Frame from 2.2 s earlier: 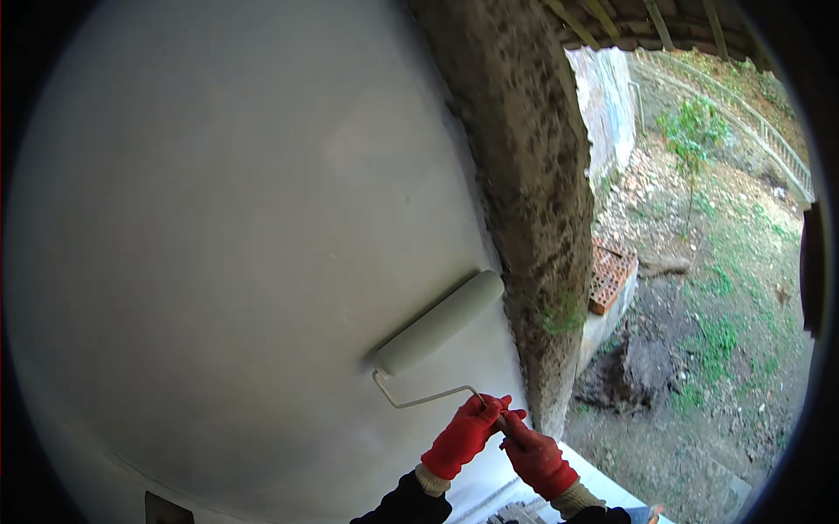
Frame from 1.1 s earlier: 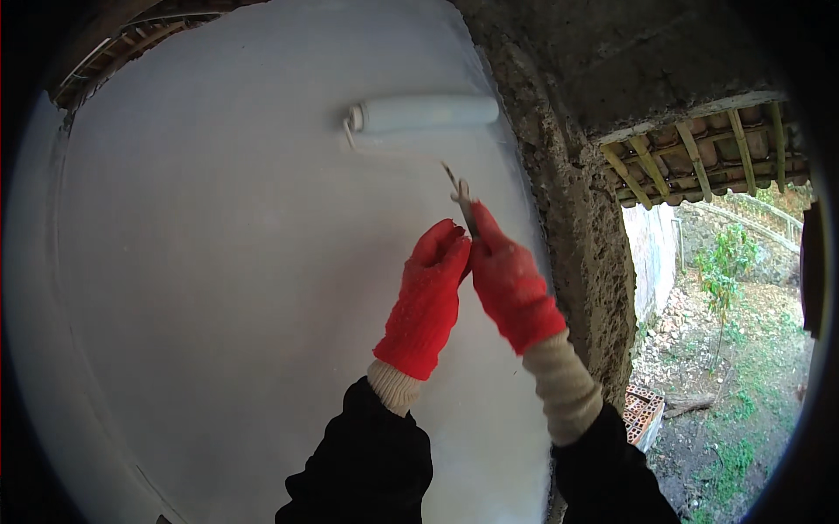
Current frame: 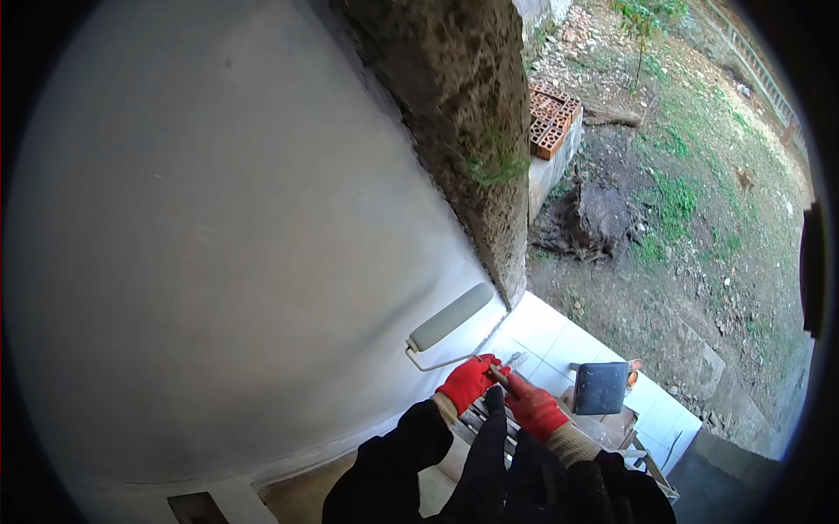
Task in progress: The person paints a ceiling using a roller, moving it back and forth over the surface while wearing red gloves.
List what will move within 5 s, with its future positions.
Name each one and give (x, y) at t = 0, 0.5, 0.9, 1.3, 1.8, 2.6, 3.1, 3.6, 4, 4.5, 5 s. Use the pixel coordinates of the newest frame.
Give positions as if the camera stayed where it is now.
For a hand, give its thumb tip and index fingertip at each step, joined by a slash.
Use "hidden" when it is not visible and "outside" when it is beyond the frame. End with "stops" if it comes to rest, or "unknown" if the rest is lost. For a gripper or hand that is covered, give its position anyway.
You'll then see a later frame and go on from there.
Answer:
paint roller: (450, 317) (454, 298) (450, 283) (436, 265) (446, 307) (454, 303) (452, 292) (426, 262) (357, 179) (325, 213) (456, 307)
left hand: (487, 360)/(496, 360) (484, 333)/(487, 327) (484, 318)/(486, 318) (474, 315)/(479, 315) (476, 348)/(480, 349) (486, 337)/(488, 337) (484, 327)/(486, 326) (470, 315)/(473, 317) (421, 272)/(429, 273) (412, 313)/(419, 318) (486, 349)/(491, 350)
right hand: (509, 398)/(510, 375) (498, 357)/(500, 343) (505, 348)/(507, 329) (497, 353)/(501, 332) (495, 381)/(498, 362) (505, 363)/(504, 348) (505, 353)/(506, 336) (495, 354)/(496, 330) (462, 322)/(457, 291) (451, 364)/(453, 332) (506, 381)/(508, 360)

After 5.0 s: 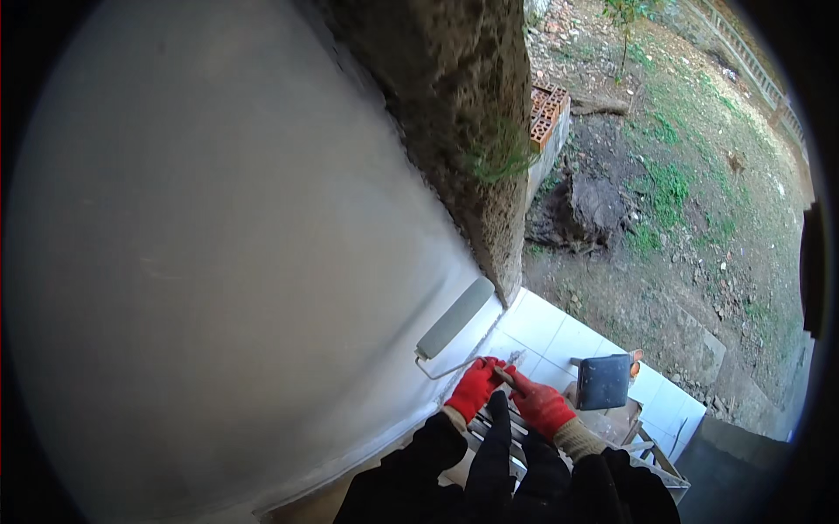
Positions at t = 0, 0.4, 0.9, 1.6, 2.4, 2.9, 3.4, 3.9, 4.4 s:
paint roller: (455, 318) (459, 310) (452, 300) (401, 268) hidden hidden hidden hidden hidden
left hand: (490, 361)/(496, 361) (486, 343)/(492, 343) (482, 333)/(484, 334) (461, 330)/(471, 333) (100, 159)/(129, 130) unknown
right hand: (515, 397)/(515, 374) (508, 368)/(507, 350) (506, 359)/(505, 339) (496, 375)/(494, 344) (227, 301)/(183, 182) unknown

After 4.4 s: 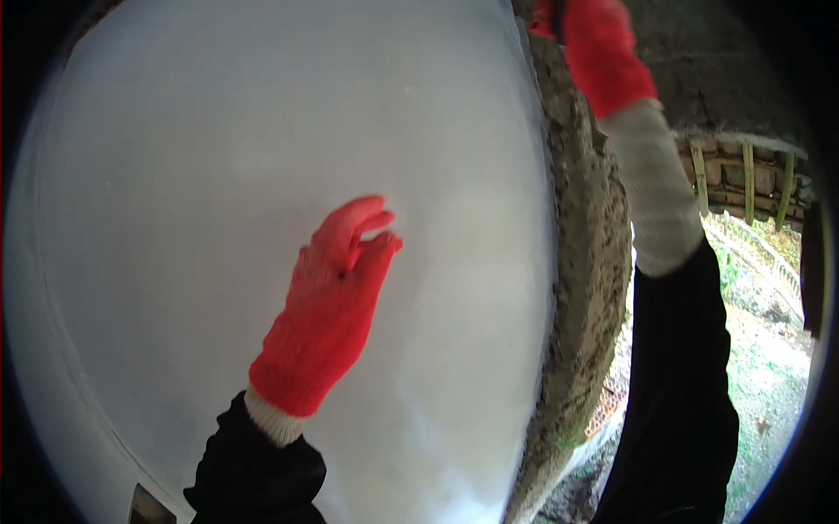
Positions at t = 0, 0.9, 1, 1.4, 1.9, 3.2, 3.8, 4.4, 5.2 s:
paint roller: (558, 18) (474, 523) outside outside outside (446, 246) outside outside (674, 306)
left hand: (384, 237)/(380, 211) outside outside outside outside (499, 362)/(496, 335) (334, 306)/(342, 259) (223, 325)/(228, 285) (420, 499)/(431, 477)
right hand: outside outside outside outside outside (524, 389)/(522, 353) (474, 24)/(469, 16) outside (634, 369)/(652, 327)

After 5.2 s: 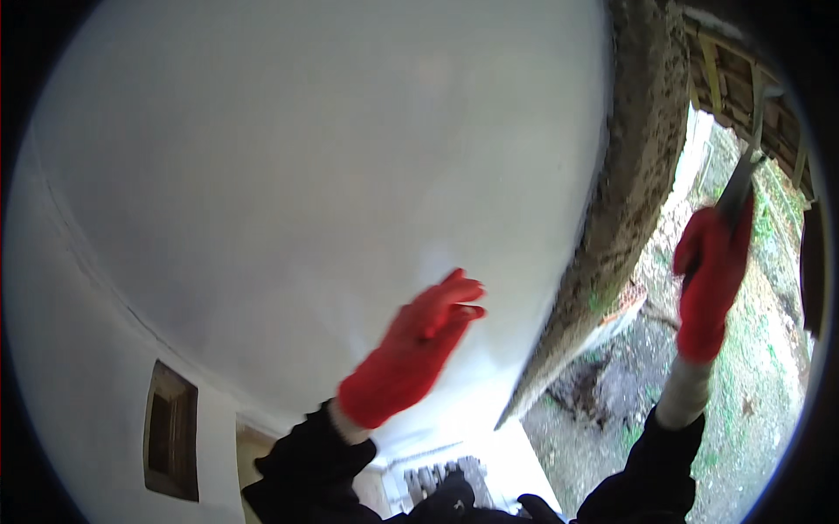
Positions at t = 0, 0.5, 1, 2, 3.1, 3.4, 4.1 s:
paint roller: (750, 157) (463, 407) (450, 394) (435, 257) hidden hidden hidden
left hand: (461, 322)/(475, 293) (503, 449)/(506, 444) (471, 425)/(476, 427) (479, 330)/(487, 321) (247, 126)/(267, 94) (202, 150)/(215, 125) (244, 266)/(256, 232)
right hand: (710, 208)/(725, 176) (508, 487)/(513, 467) (473, 453)/(479, 438) (482, 379)/(489, 347) unknown

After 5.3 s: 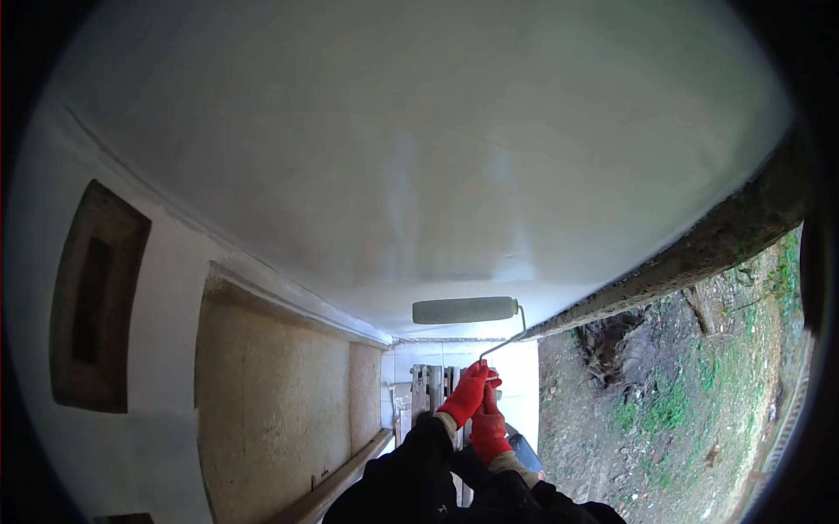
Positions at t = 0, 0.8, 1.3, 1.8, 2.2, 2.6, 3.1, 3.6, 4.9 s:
paint roller: (464, 310) (472, 245) outside hidden hidden hidden hidden hidden (413, 290)
left hand: (485, 363)/(492, 367) (489, 319)/(500, 313) (583, 129)/(596, 127) unknown
right hand: (476, 402)/(488, 384) (470, 359)/(491, 337) (552, 255)/(548, 199) unknown

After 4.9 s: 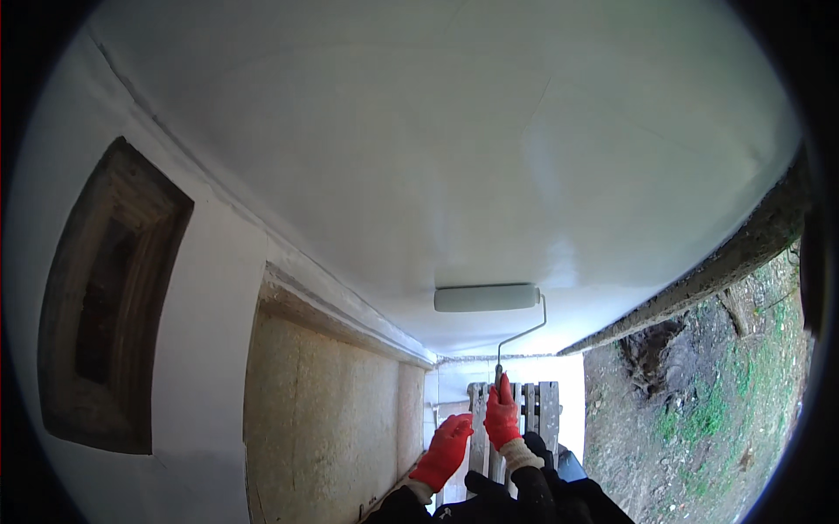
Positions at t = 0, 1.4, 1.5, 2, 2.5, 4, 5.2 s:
paint roller: (486, 299) hidden hidden hidden hidden (438, 325) (292, 74)

